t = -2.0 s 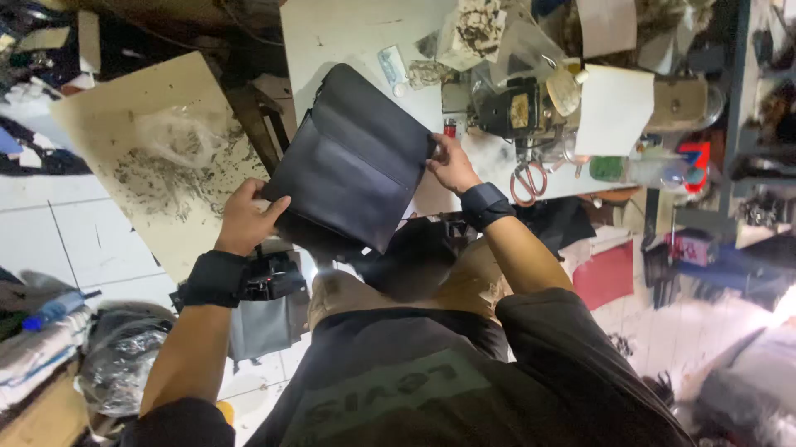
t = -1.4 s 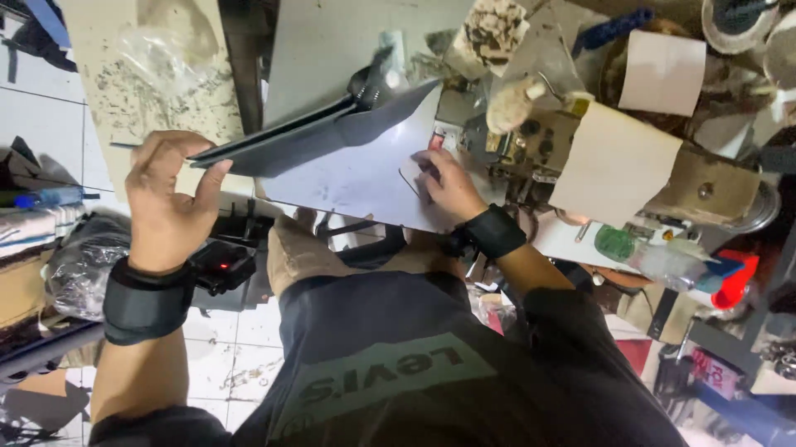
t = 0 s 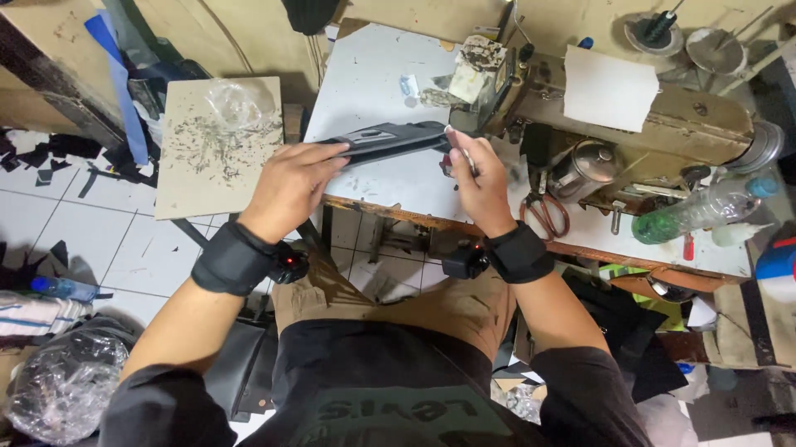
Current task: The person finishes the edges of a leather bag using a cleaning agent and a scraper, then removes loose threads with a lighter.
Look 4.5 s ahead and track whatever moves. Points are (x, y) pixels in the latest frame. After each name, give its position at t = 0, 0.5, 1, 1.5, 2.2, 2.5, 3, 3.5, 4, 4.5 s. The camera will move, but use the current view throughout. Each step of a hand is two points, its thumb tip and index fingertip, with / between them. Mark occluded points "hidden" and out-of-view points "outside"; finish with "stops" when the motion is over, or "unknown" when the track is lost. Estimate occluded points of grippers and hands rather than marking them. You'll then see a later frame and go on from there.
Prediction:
black leather bag: (379, 142) (386, 140) (391, 141) (395, 137) (402, 131) (403, 127) (397, 127) (399, 122) (395, 124) (391, 119)
small folded piece of sandpaper: (455, 140) (439, 120) (434, 126) (427, 125) (443, 110) (428, 117) (369, 151) (384, 137) (416, 112) (405, 111)
left hand: (334, 177)/(344, 161) (348, 182)/(353, 162) (358, 189)/(357, 168) (362, 190)/(360, 171) (362, 181)/(359, 164) (361, 177)/(359, 161) (362, 176)/(354, 160) (361, 170)/(352, 163) (359, 170)/(351, 161) (353, 167)/(347, 159)
right hand: (454, 154)/(450, 131) (436, 136)/(435, 111) (435, 146)/(434, 121) (426, 154)/(416, 125) (445, 128)/(441, 103) (441, 128)/(437, 108) (394, 163)/(376, 143) (395, 166)/(374, 141) (414, 138)/(403, 115) (403, 141)/(393, 115)

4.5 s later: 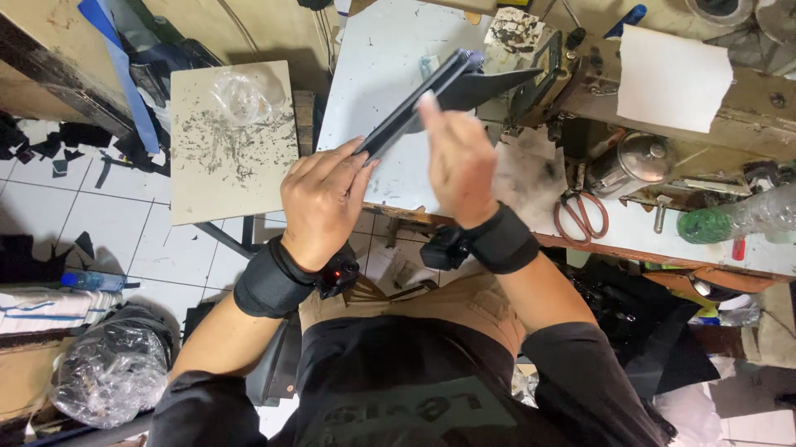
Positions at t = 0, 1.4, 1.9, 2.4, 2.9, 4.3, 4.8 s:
black leather bag: (410, 109) (413, 154) (410, 147) (426, 122) (428, 120) (433, 138) (398, 125)
small folded piece of sandpaper: (427, 99) (478, 126) (406, 166) (368, 157) (383, 146) (427, 117) (432, 87)
left hand: (369, 167)/(362, 158) (383, 199)/(377, 193) (382, 200)/(379, 192) (371, 174)/(357, 163) (384, 165)/(375, 159) (424, 152)/(420, 141) (371, 173)/(368, 166)
right hand: (425, 134)/(413, 105) (491, 157)/(471, 121) (435, 184)/(406, 156) (389, 175)/(355, 153) (408, 157)/(383, 142) (448, 143)/(429, 117) (443, 111)/(430, 87)

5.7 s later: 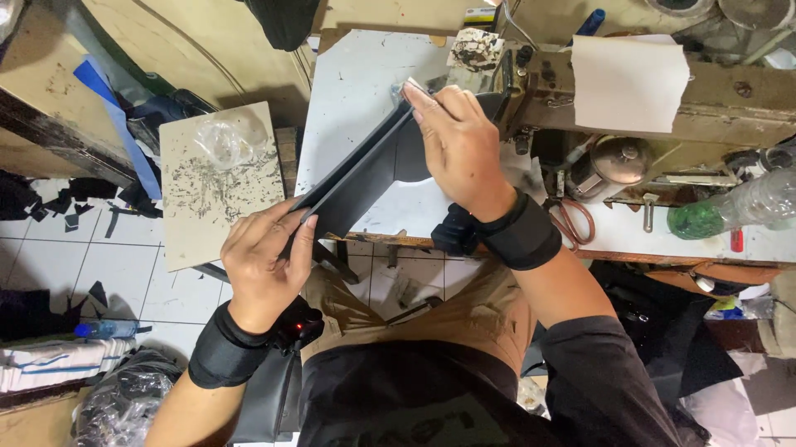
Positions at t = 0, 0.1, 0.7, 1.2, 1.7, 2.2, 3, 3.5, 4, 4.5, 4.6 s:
black leather bag: (363, 168) (363, 173) (368, 175) (368, 173) (368, 170) (365, 167) (346, 172) (302, 143) (349, 183) (343, 184) (338, 182)
small folded piece of sandpaper: (417, 89) (402, 94) (407, 103) (411, 87) (424, 87) (414, 86) (352, 136) (419, 122) (350, 144) (357, 95) (344, 95)
left hand: (310, 218)/(303, 209) (313, 220)/(307, 213) (322, 223)/(317, 213) (321, 221)/(315, 210) (320, 221)/(314, 211) (321, 214)/(315, 203) (320, 192)/(308, 187) (199, 123)/(196, 136) (311, 196)/(316, 202) (338, 217)/(326, 199) (338, 212)/(323, 192)
right hand: (420, 114)/(408, 82) (415, 116)/(402, 87) (411, 125)/(397, 101) (417, 107)/(407, 86) (418, 108)/(406, 92) (419, 107)/(399, 90) (370, 170)/(341, 151) (428, 141)/(410, 126) (364, 155)/(346, 133) (365, 114)/(350, 92) (358, 107)/(341, 84)

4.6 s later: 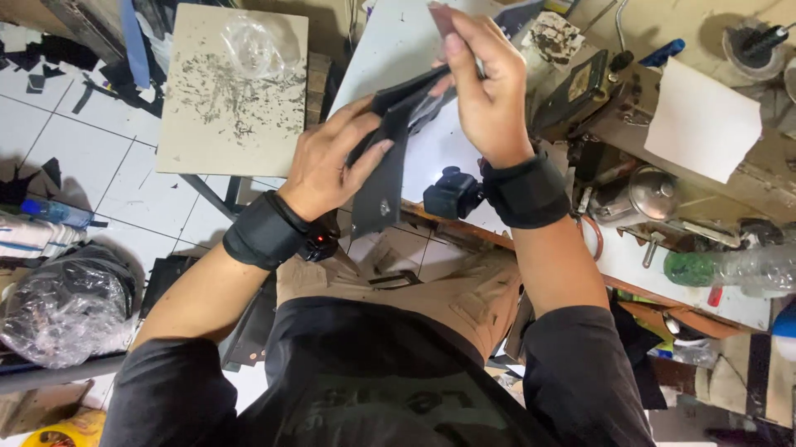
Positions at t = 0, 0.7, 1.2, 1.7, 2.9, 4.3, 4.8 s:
black leather bag: (400, 118) (400, 102) (406, 99) (417, 94) (406, 93) (396, 95) (399, 93)
small folded piece of sandpaper: (443, 21) (435, 34) (419, 94) (465, 61) (437, 74) (388, 119) (369, 122)
left hand: (388, 151)/(379, 125) (384, 145)/(386, 117) (382, 144)/(392, 115) (383, 149)/(394, 121) (372, 143)/(378, 118) (369, 139)/(373, 115) (375, 137)/(378, 115)
right hand: (455, 40)/(442, 7) (443, 53)/(427, 25) (419, 131)/(404, 103) (456, 103)/(440, 79) (453, 108)/(427, 81) (417, 136)/(387, 109) (410, 132)/(377, 111)

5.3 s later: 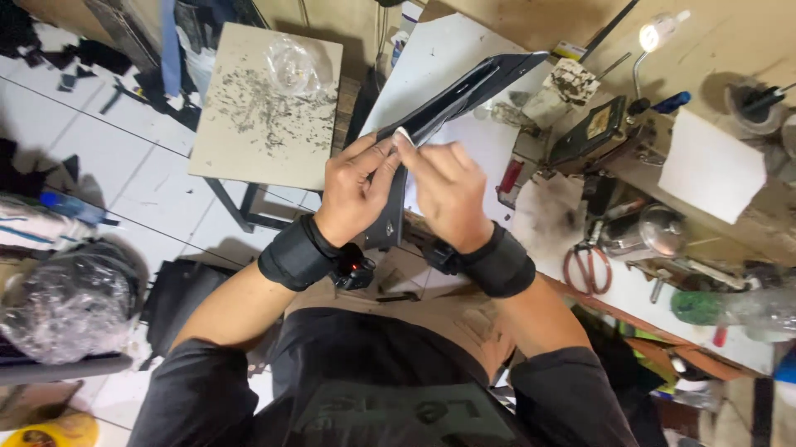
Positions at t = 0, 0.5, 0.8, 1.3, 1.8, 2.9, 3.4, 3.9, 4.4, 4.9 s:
black leather bag: (435, 112) (440, 107) (438, 110) (440, 114) (435, 120) (427, 128) (429, 129) (432, 126) (443, 124) (433, 133)
small folded piece of sandpaper: (402, 137) (413, 122) (402, 135) (433, 122) (407, 144) (461, 108) (457, 119) (437, 135) (514, 76) (458, 104)
left hand: (398, 153)/(402, 134) (393, 154)/(399, 133) (392, 158)/(398, 136) (401, 159)/(407, 137) (401, 160)/(405, 139) (406, 162)/(410, 140) (408, 171)/(417, 145) (403, 171)/(413, 146) (395, 162)/(404, 142) (382, 164)/(387, 145)
right hand: (428, 155)/(407, 128) (422, 160)/(403, 128) (418, 169)/(401, 133) (443, 158)/(423, 128) (436, 161)/(413, 134) (468, 138)/(451, 106) (473, 145)/(444, 127) (472, 139)/(442, 128) (520, 99)/(510, 79) (474, 123)/(460, 92)

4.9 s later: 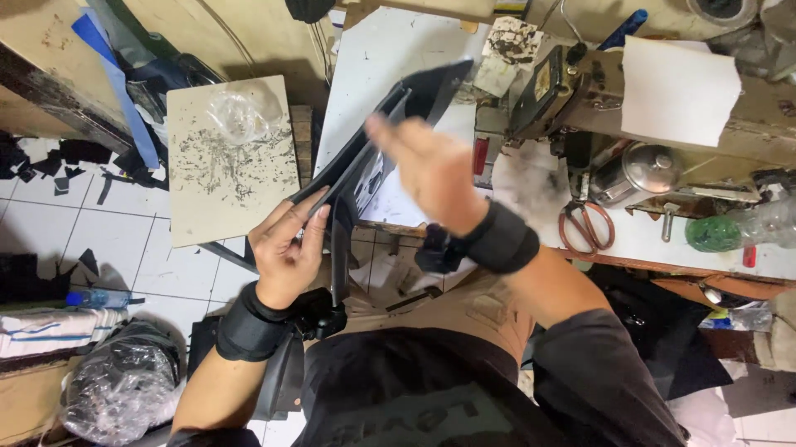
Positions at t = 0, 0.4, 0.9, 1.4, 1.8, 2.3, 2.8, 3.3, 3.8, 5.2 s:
small folded piece of sandpaper: (374, 125) (372, 131) (407, 92) (386, 138) (396, 130) (421, 89) (378, 127) (412, 99) (446, 102) (390, 109)
right hand: (400, 138)/(371, 114) (393, 130)/(377, 105) (423, 111)/(411, 79) (411, 133)/(391, 126) (417, 122)/(402, 125) (430, 115)/(424, 77) (398, 148)/(376, 116) (412, 136)/(410, 91) (450, 126)/(446, 85) (399, 144)/(370, 114)

